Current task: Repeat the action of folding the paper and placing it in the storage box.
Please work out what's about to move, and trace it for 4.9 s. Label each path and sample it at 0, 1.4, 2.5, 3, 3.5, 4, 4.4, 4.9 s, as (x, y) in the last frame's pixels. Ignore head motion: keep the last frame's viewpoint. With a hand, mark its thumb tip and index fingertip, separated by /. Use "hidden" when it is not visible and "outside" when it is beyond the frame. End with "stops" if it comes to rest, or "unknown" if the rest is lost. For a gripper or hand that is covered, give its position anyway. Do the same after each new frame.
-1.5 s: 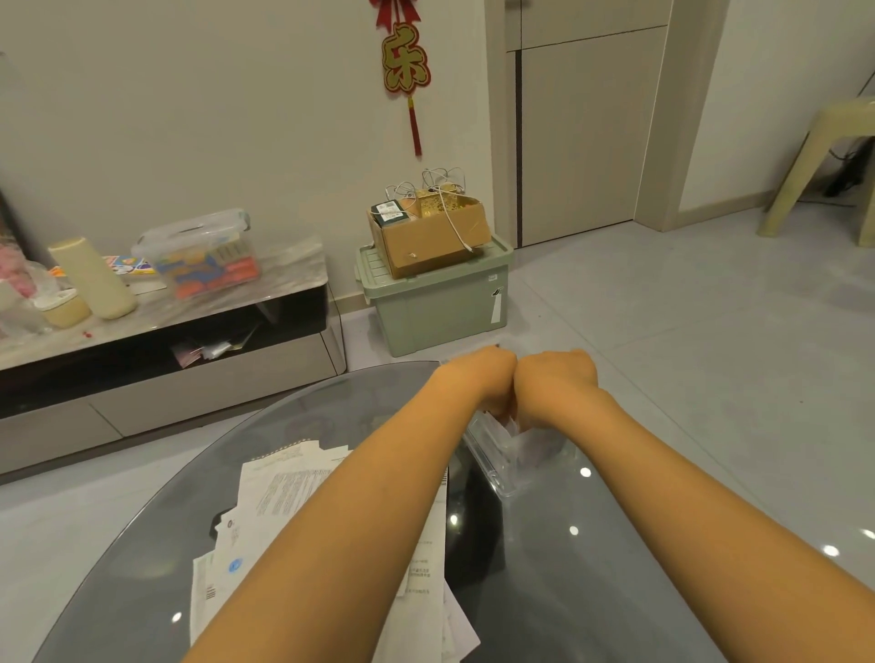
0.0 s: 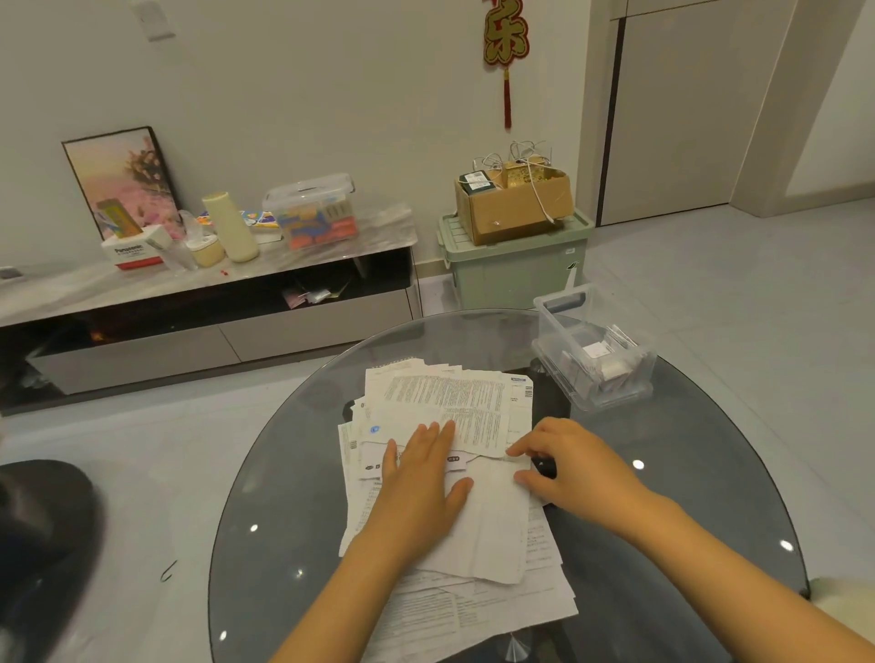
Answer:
printed leaflet with blue dot: (444, 411) (472, 428) (499, 474) (505, 479) (506, 483) (517, 489) (525, 519) (513, 510)
left hand: (467, 468)/(448, 412) (514, 490)/(507, 465) (496, 495)/(457, 406) (507, 503)/(506, 459) (488, 470)/(494, 458) (487, 480)/(484, 429) (523, 517)/(519, 484) (535, 570)/(520, 495)
right hand: (507, 466)/(498, 440) (501, 471)/(503, 469) (517, 505)/(519, 408) (514, 506)/(499, 457) (517, 474)/(513, 471) (524, 498)/(515, 453) (534, 525)/(527, 496) (539, 486)/(508, 503)

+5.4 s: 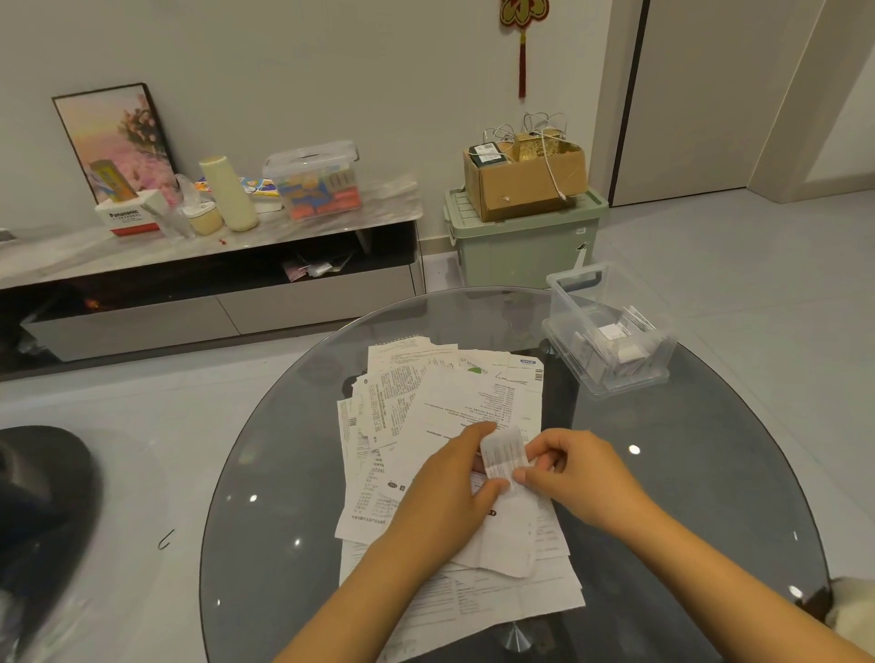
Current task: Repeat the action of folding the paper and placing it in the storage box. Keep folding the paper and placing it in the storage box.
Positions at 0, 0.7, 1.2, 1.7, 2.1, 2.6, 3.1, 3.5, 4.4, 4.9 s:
printed leaflet with blue dot: (503, 454) (506, 462) (496, 473) (502, 448) (565, 416) (601, 335) (629, 301) (616, 314) (615, 340) hidden
left hand: (511, 472)/(504, 420) (510, 482)/(490, 416) (486, 448)/(479, 444) (476, 425)/(475, 418) (539, 406)/(546, 395) (587, 322)/(590, 332) (617, 285)/(622, 293) (608, 291)/(618, 298) (614, 329)/(616, 327) (616, 314)/(623, 309)
right hand: (512, 469)/(521, 459) (509, 479)/(513, 427) (504, 478)/(495, 449) (495, 475)/(500, 431) (577, 416)/(574, 414) (612, 334)/(609, 338) (643, 294)/(648, 305) (633, 292)/(660, 295) (624, 318)/(631, 307) (627, 318)/(629, 307)

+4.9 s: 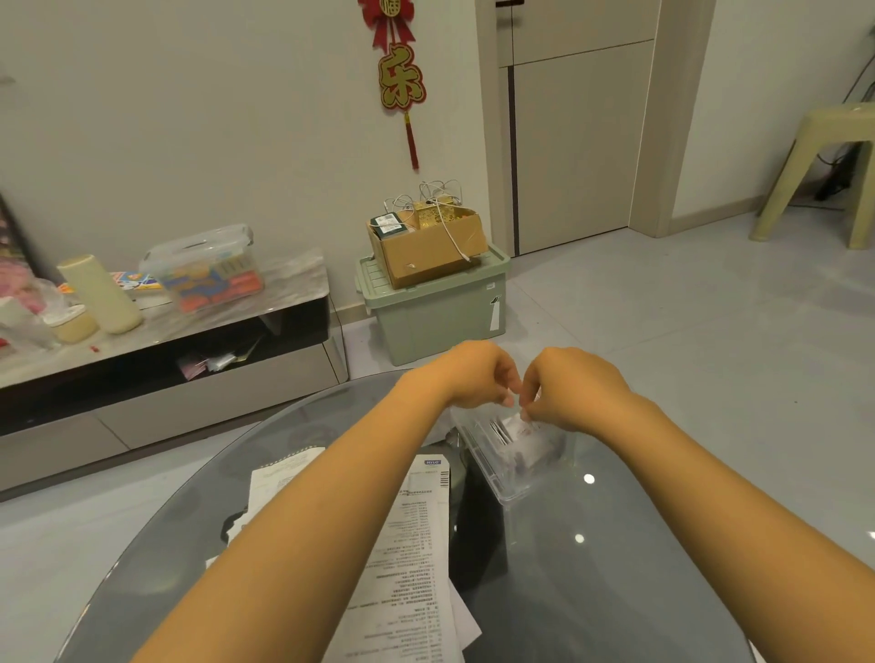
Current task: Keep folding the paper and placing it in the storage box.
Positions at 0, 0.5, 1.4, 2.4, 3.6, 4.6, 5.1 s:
white leaflet with dark oval logo: (407, 574) (407, 574) (408, 560) (438, 558) (460, 629) (454, 604) (449, 641)
left hand: (510, 400)/(517, 392) (421, 537)/(434, 536) outside/(381, 616) outside/(344, 566) outside/(425, 650) outside/(409, 609) outside
right hand: (521, 406)/(522, 391) (456, 529)/(451, 522) outside/(391, 655) outside/(435, 532) outside outside/(412, 567) outside

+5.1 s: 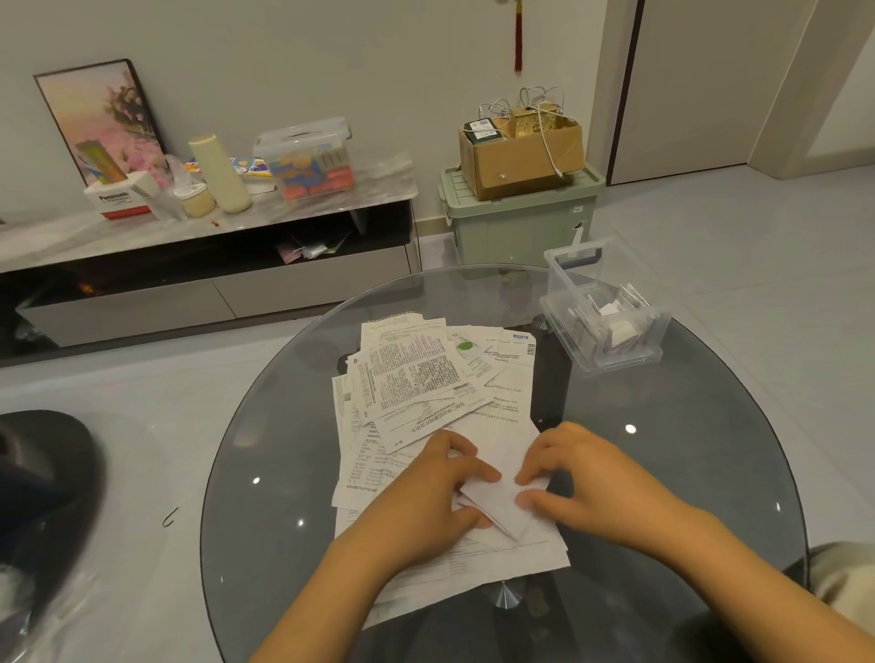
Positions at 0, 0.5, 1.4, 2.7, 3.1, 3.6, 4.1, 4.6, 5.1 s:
white leaflet with dark oval logo: (503, 492) (515, 470) (518, 473) (607, 312) (632, 277) (608, 309) hidden hidden hidden
left hand: (494, 507)/(508, 467) (514, 470)/(506, 462) (505, 473)/(518, 443) (584, 299)/(597, 299) (609, 258)/(616, 266) (597, 300)/(606, 308) (597, 289)/(612, 281) (491, 389)/(501, 381) (439, 403)/(413, 352)
right hand: (508, 488)/(502, 469) (515, 477)/(515, 469) (517, 476)/(504, 436) (619, 315)/(608, 317) (631, 271)/(634, 264) (617, 282)/(626, 296) (629, 283)/(617, 282) (551, 363)/(536, 345) (520, 400)/(507, 383)

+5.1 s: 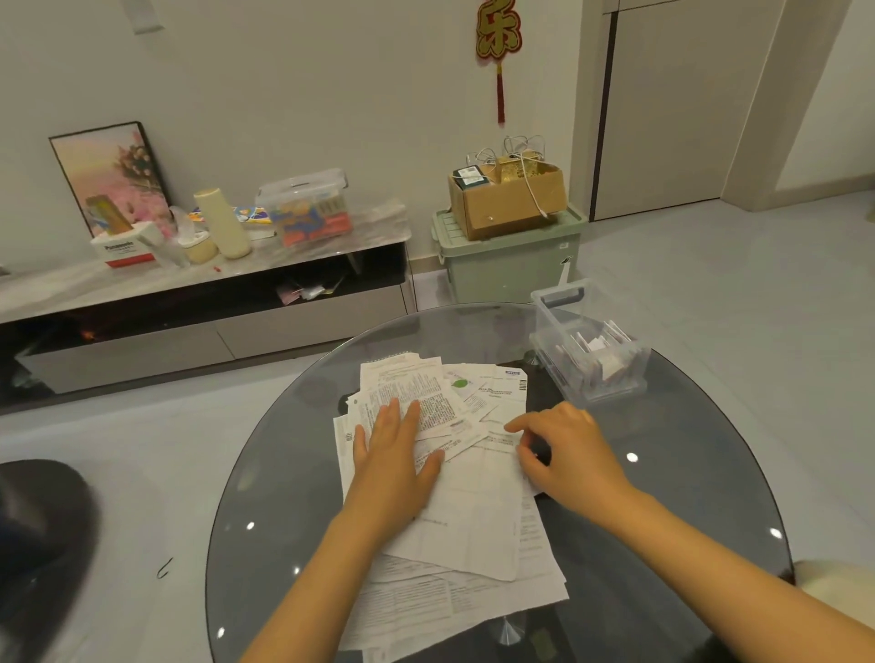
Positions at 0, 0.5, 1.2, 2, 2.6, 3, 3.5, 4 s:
small leaflet with dense black text: (418, 409) (473, 443) (496, 463) (497, 467) (512, 511) (494, 470) (500, 475) (496, 480)
left hand: (438, 442)/(412, 393) (483, 463)/(484, 455) (479, 471)/(454, 419) (455, 475)/(462, 431) (538, 543)/(525, 490) (499, 474)/(505, 480) (492, 493)/(486, 438) (487, 487)/(475, 449)
right hand: (514, 436)/(502, 420) (491, 470)/(487, 456) (511, 467)/(515, 435) (532, 481)/(505, 426) (527, 482)/(506, 487) (501, 472)/(498, 455) (498, 490)/(503, 441) (515, 486)/(503, 442)

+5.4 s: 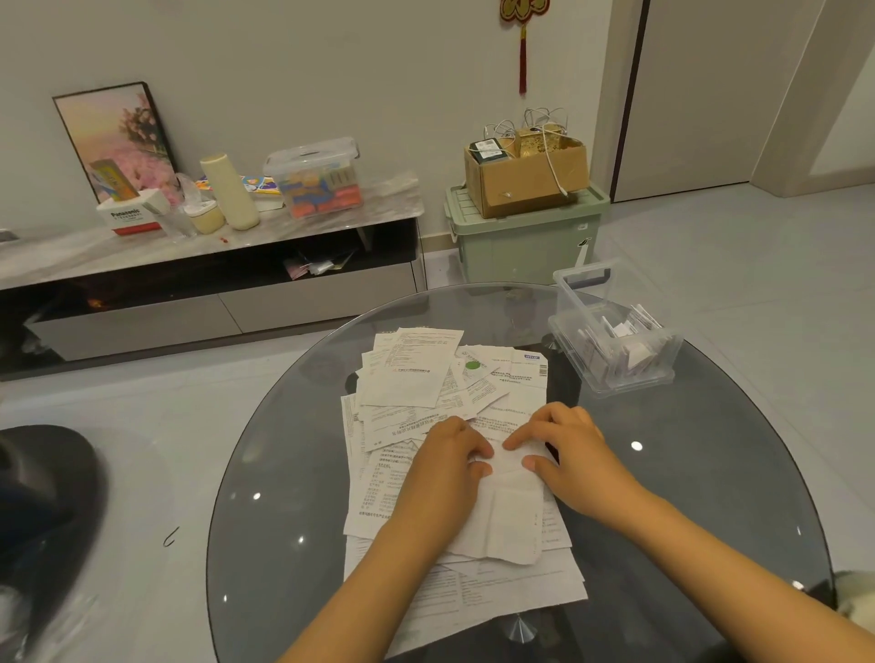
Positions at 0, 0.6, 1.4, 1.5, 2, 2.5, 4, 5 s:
small leaflet with dense black text: (507, 461) (505, 450) (631, 286) (633, 285) (618, 330) (619, 331) hidden hidden
small white leaflet with faint print: (412, 366) (412, 366) (412, 366) (412, 366) (412, 366) (412, 366) (458, 384) (483, 465)
left hand: (484, 452)/(490, 439) (499, 438)/(498, 447) (613, 270)/(626, 278) (617, 271)/(627, 278) (603, 321)/(613, 327) (607, 320)/(616, 320) (472, 432)/(466, 400) (487, 476)/(491, 444)
right hand: (519, 452)/(498, 437) (515, 447)/(521, 458) (647, 286)/(639, 291) (646, 287)/(641, 289) (638, 314)/(633, 311) (636, 306)/(630, 314) (494, 447)/(489, 397) (489, 496)/(481, 456)

